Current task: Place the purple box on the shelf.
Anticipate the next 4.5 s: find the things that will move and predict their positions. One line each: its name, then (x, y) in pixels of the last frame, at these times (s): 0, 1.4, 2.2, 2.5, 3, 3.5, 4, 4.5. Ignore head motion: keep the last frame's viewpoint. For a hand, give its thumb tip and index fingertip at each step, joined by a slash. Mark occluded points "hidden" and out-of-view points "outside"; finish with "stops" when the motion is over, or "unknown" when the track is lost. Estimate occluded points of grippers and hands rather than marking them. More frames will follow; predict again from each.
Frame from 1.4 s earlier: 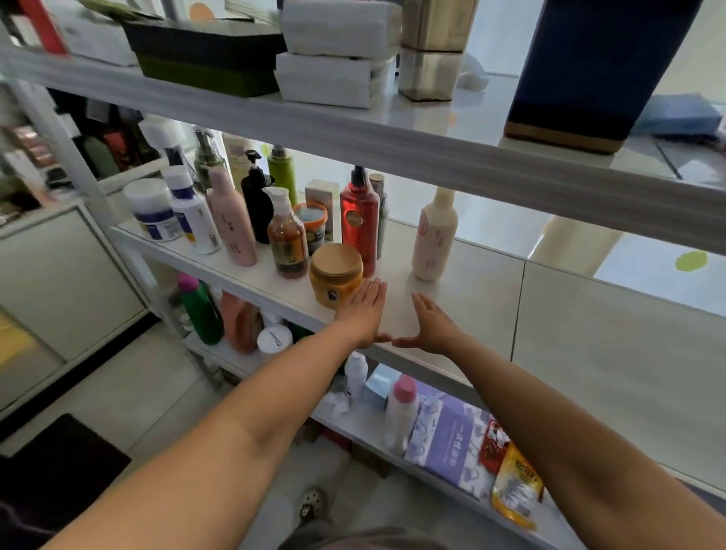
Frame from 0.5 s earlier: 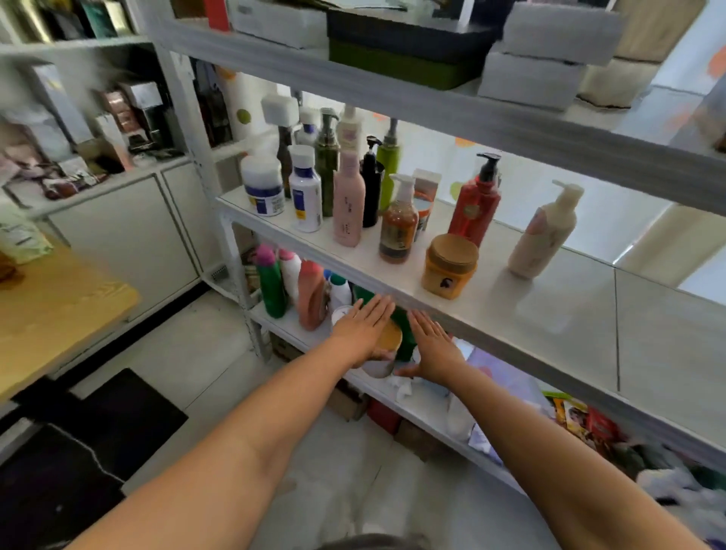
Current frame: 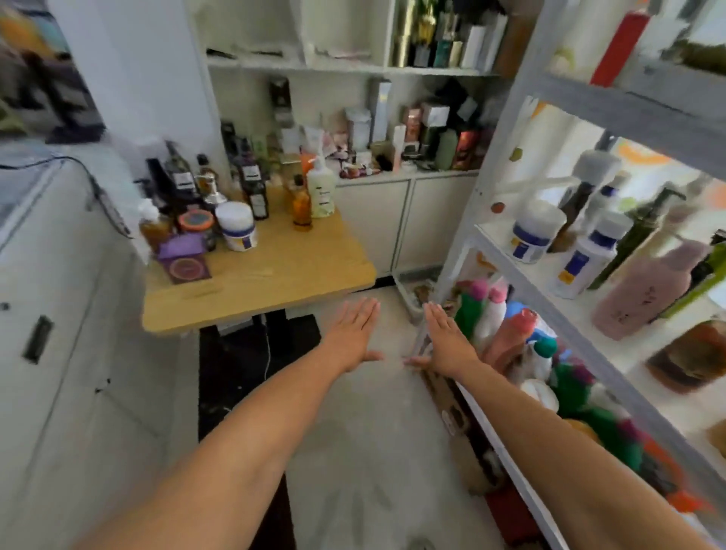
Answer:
purple box: (184, 259) (169, 235) (187, 246) (234, 233) (432, 260) (722, 474) outside outside
left hand: (384, 350)/(377, 299) (175, 272)/(153, 248) (195, 280)/(193, 257) (245, 271)/(243, 235) (429, 303)/(450, 259) (679, 506)/outside outside outside
right hand: (400, 355)/(429, 299) (175, 260)/(200, 238) (206, 281)/(218, 253) (241, 273)/(266, 249) (423, 305)/(464, 278) (653, 505)/outside outside outside

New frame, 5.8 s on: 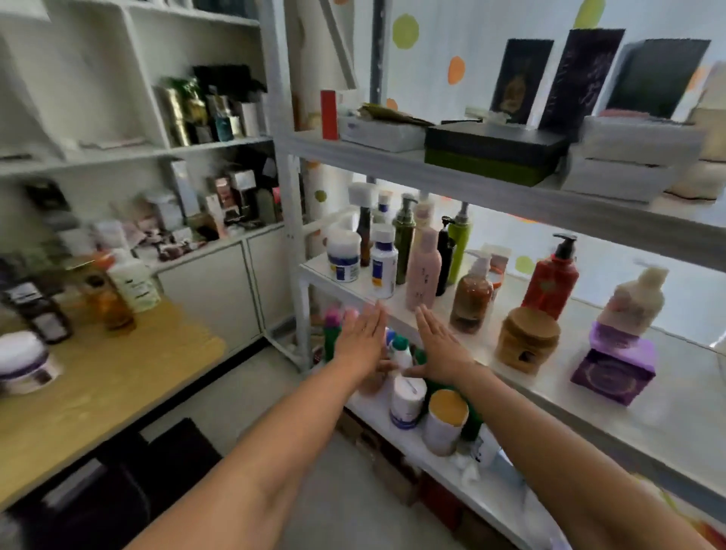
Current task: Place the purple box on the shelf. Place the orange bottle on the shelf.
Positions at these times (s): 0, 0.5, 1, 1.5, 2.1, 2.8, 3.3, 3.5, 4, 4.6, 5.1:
orange pump bottle: outside outside outside outside outside outside (146, 349) (259, 344) (468, 379) (611, 390) (607, 379)
left hand: (395, 358)/(383, 303) (118, 389)/(66, 349) outside outside outside outside (131, 347)/(149, 315) (244, 349)/(271, 314) (471, 390)/(487, 354) (615, 403)/(625, 361) (627, 397)/(606, 337)
right hand: (400, 366)/(421, 301) (131, 394)/(131, 322) outside outside outside outside (108, 382)/(153, 349) (226, 377)/(269, 347) (433, 393)/(464, 385) (581, 404)/(599, 399) (591, 393)/(614, 378)

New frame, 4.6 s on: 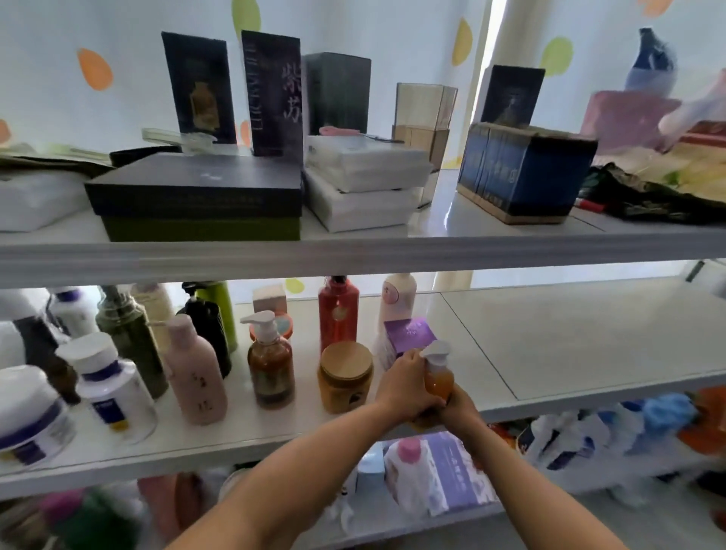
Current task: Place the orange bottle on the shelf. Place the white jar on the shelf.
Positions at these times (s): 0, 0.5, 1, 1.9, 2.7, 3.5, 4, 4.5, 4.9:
orange pump bottle: (434, 383) (424, 373) (422, 360) (410, 341) (409, 348) stops
left hand: (447, 399)/(431, 353) (447, 383)/(408, 337) (445, 382)/(399, 337) (431, 361)/(375, 327) (438, 447)/(398, 382) unknown
right hand: (422, 410)/(429, 394) (422, 395)/(425, 366) (411, 396)/(433, 344) (407, 378)/(413, 336) (440, 451)/(432, 373) outside unknown

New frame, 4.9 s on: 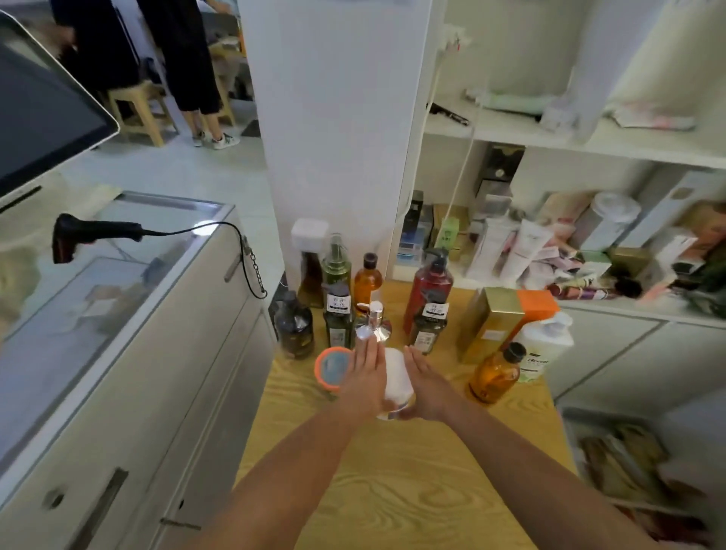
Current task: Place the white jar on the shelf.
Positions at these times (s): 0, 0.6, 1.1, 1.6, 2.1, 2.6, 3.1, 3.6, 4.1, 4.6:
white jar with blue label: (396, 382) (406, 394) outside hidden hidden hidden hidden hidden hidden hidden
left hand: (396, 400)/(377, 336) (403, 420)/(401, 351) outside/(624, 511) unknown
right hand: (389, 412)/(406, 339) (393, 425)/(412, 356) outside/(625, 546) unknown

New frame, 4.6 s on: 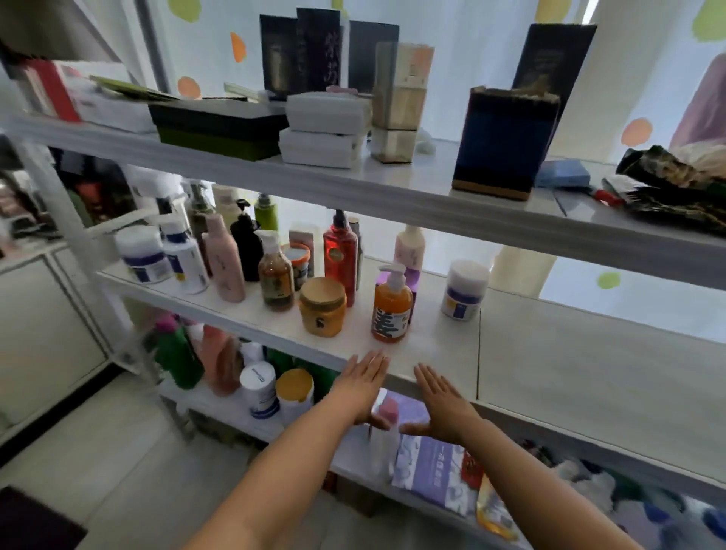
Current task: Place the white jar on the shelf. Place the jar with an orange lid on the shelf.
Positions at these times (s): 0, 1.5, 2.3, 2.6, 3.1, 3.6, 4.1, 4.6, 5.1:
jar with orange lid: outside outside outside outside outside outside (277, 368) (430, 345) (457, 322)
left hand: (390, 421)/(387, 353) outside outside outside outside outside (262, 402)/(284, 332) (420, 379)/(432, 325) (453, 352)/(444, 296)
right hand: (396, 423)/(418, 360) outside outside outside outside outside/(1, 343) (233, 380)/(295, 363) (398, 358)/(446, 341) (436, 341)/(480, 309)

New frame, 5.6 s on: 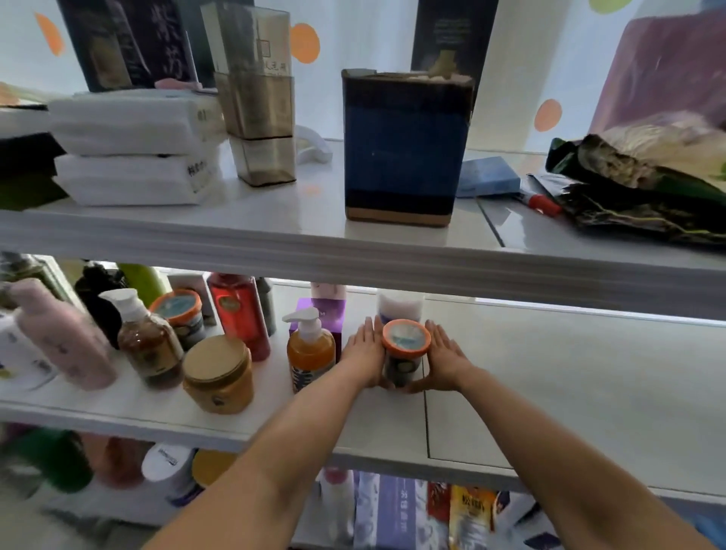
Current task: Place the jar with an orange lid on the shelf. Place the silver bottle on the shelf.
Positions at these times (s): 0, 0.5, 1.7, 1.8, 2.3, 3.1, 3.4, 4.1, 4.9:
left hand: (389, 381)/(375, 314) (364, 370)/(375, 319) (265, 534)/(258, 438) (197, 549)/(193, 454) outside unknown
right hand: (399, 387)/(427, 318) (404, 391)/(424, 323) outside/(287, 437) outside/(226, 451) outside outside unknown

